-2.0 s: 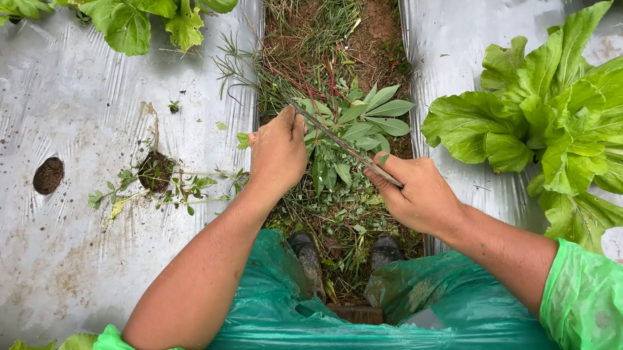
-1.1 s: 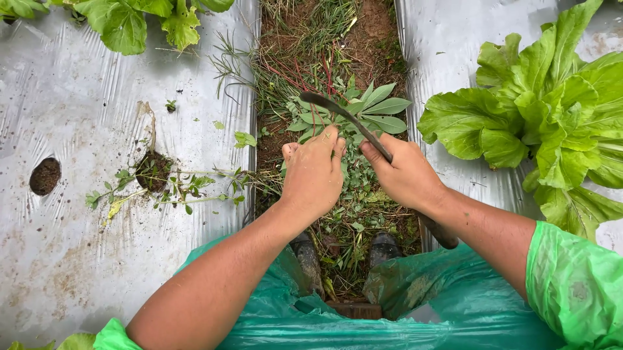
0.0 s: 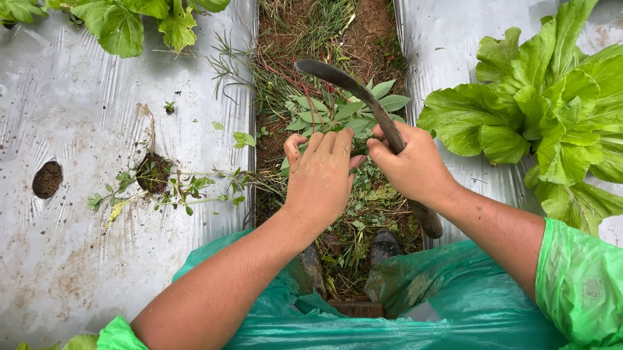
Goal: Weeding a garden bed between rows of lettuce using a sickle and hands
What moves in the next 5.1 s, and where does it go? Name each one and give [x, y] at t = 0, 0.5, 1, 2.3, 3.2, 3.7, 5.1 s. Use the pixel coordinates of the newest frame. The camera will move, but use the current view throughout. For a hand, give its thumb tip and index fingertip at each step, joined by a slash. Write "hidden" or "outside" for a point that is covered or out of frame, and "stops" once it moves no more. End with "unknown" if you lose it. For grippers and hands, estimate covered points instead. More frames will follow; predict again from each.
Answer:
curved sickle with wooden handle: [387, 129] [389, 126] [378, 154] [371, 155] [386, 135] [381, 140] [375, 157]
left hand: [356, 164]/[348, 137] [354, 153]/[351, 151] [294, 110]/[293, 119] [342, 132]/[337, 138] [325, 130]/[333, 140] [348, 154]/[343, 160] [298, 129]/[297, 127]
right hand: [373, 143]/[374, 144] [375, 142]/[374, 143] [373, 151]/[376, 176] [354, 147]/[372, 181] [372, 141]/[369, 142] [364, 148]/[360, 150] [369, 155]/[370, 174]

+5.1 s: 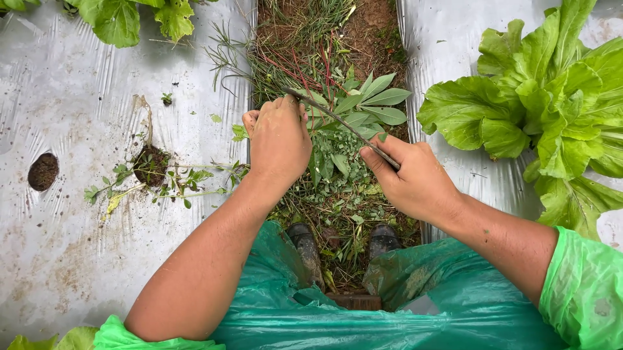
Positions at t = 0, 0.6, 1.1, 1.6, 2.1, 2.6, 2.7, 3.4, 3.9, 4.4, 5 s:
curved sickle with wooden handle: [376, 150] [373, 151] [396, 124] [388, 122] [400, 105] [388, 107] [384, 110] [388, 104] [392, 107] [384, 115] [378, 121]
bunch of cassava leaves with red stalks: [323, 124] [323, 124] [323, 124] [323, 124] [323, 124] [318, 106] [320, 107] [333, 106] [343, 99] [332, 98] [338, 118]
left hand: [298, 122]/[297, 120] [293, 124]/[298, 121] [336, 170]/[340, 171] [337, 179]/[343, 164] [299, 121]/[310, 115] [313, 130]/[317, 132] [315, 132]/[317, 137] [328, 119]/[336, 116] [346, 126]/[351, 119] [342, 129]/[353, 125] [342, 129]/[350, 124]
right hand: [369, 148]/[370, 167] [364, 145]/[373, 172] [381, 127]/[378, 137] [378, 131]/[367, 117] [381, 116]/[380, 96] [384, 106]/[370, 114] [384, 105]/[371, 112] [377, 99]/[370, 103] [374, 128]/[367, 113] [369, 135]/[358, 112] [366, 130]/[358, 125]

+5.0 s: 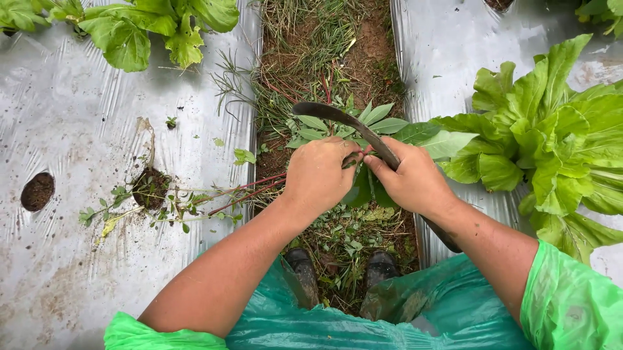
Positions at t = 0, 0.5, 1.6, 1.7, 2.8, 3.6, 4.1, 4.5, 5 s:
curved sickle with wooden handle: [385, 152] [395, 138] [400, 131] [397, 135] [401, 137] [543, 96] [509, 107] [451, 112] [436, 115]
bunch of cassava leaves with red stalks: [360, 158] [370, 156] [359, 156] [354, 156] [363, 151] [323, 167] [353, 161] [360, 160] [346, 160]
left hand: [350, 159]/[357, 153] [364, 145]/[365, 140] [357, 139]/[364, 151] [359, 139]/[362, 150] [362, 157]/[357, 143] [346, 153]/[331, 167] [365, 184]/[352, 149] [352, 170]/[355, 136] [351, 153]/[349, 156]
right hand: [372, 159]/[365, 154] [379, 143]/[375, 144] [364, 145]/[359, 141] [364, 150]/[357, 148] [364, 149]/[369, 142] [493, 74]/[500, 93] [456, 89]/[462, 93] [403, 120]/[411, 119] [391, 124]/[399, 124]

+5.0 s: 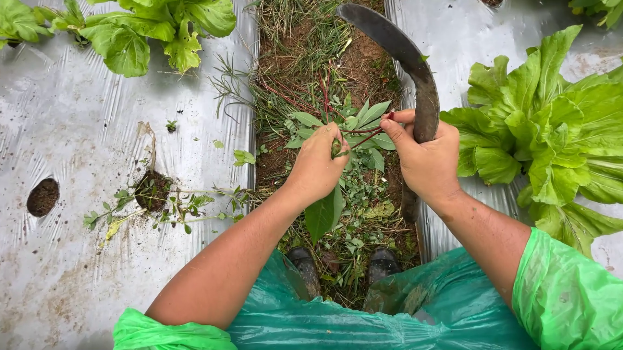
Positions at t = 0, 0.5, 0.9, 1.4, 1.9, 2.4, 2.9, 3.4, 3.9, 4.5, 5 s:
curved sickle with wooden handle: [426, 109] [438, 115] [412, 117] [416, 115] [409, 117] [386, 154] [385, 149] [396, 143] [402, 134] [412, 118] [387, 137]
bunch of cassava leaves with red stalks: [337, 154] [334, 150] [305, 146] [307, 149] [303, 145] [278, 145] [276, 144] [279, 143] [281, 145] [313, 162] [332, 158]
left hand: [345, 149]/[343, 152] [339, 113]/[353, 105] [291, 96]/[311, 126] [327, 141]/[341, 142] [316, 131]/[328, 135] [289, 137]/[300, 147] [288, 135]/[302, 144] [294, 131]/[305, 137] [298, 131]/[308, 135] [345, 163]/[333, 154] [336, 151]/[352, 148]
right hand: [383, 119]/[390, 119] [381, 123]/[386, 123] [372, 131]/[375, 129] [380, 126]/[377, 122] [398, 111]/[385, 130] [379, 154]/[387, 170] [374, 148]/[386, 172] [385, 137]/[390, 171] [379, 135]/[383, 151] [393, 118]/[395, 131] [367, 141]/[377, 154]

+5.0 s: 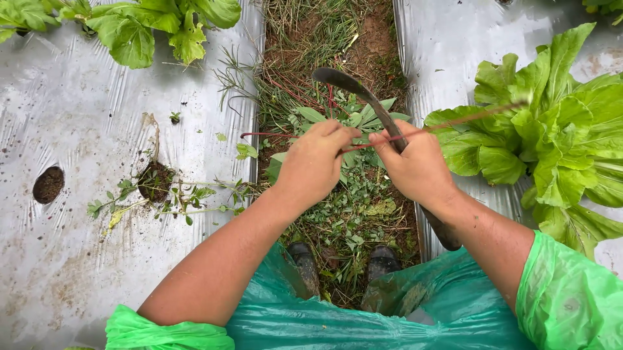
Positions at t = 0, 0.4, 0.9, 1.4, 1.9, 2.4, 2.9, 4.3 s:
curved sickle with wooden handle: [392, 131] [406, 127] [390, 147] [388, 143] [379, 154] [383, 146] [381, 156] [376, 158]
bunch of cassava leaves with red stalks: [336, 151] [316, 135] [281, 132] [297, 135] [287, 133] [304, 138] [288, 131] [294, 132]
left hand: [340, 144]/[357, 141] [337, 123]/[340, 122] [290, 94]/[303, 96] [311, 107]/[324, 113] [296, 107]/[308, 106] [313, 112]/[326, 118] [293, 107]/[303, 107] [300, 113]/[303, 119]
right hand: [372, 135]/[381, 148] [391, 123]/[394, 146] [382, 145]/[400, 167] [375, 136]/[389, 165] [376, 153]/[393, 170] [375, 142]/[392, 163] [379, 155]/[396, 172] [375, 157]/[394, 173]

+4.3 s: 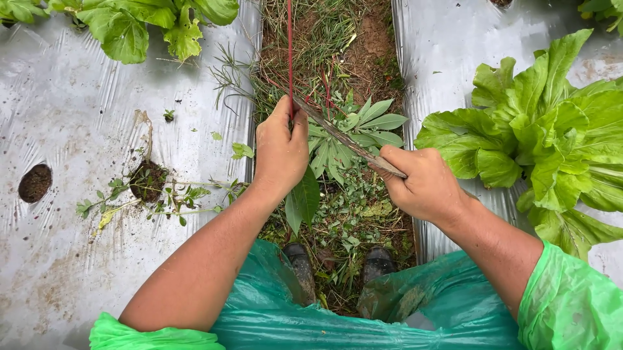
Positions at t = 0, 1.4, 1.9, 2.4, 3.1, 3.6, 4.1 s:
curved sickle with wooden handle: [376, 161] [372, 166] [371, 162] [388, 144] [375, 160] [391, 145] [379, 156]
bunch of cassava leaves with red stalks: [293, 134] [287, 137] [292, 137] [305, 139] [294, 139] [305, 139] [295, 137]
left hand: [299, 115]/[303, 121] [292, 113]/[298, 119] [299, 115]/[307, 125] [313, 124]/[331, 126] [303, 114]/[311, 125] [315, 118]/[326, 120] [310, 114]/[313, 122]
right hand: [376, 161]/[394, 177] [373, 163]/[385, 176] [369, 159]/[384, 178] [382, 140]/[389, 164] [375, 160]/[387, 174] [384, 146]/[388, 163] [375, 155]/[386, 171]

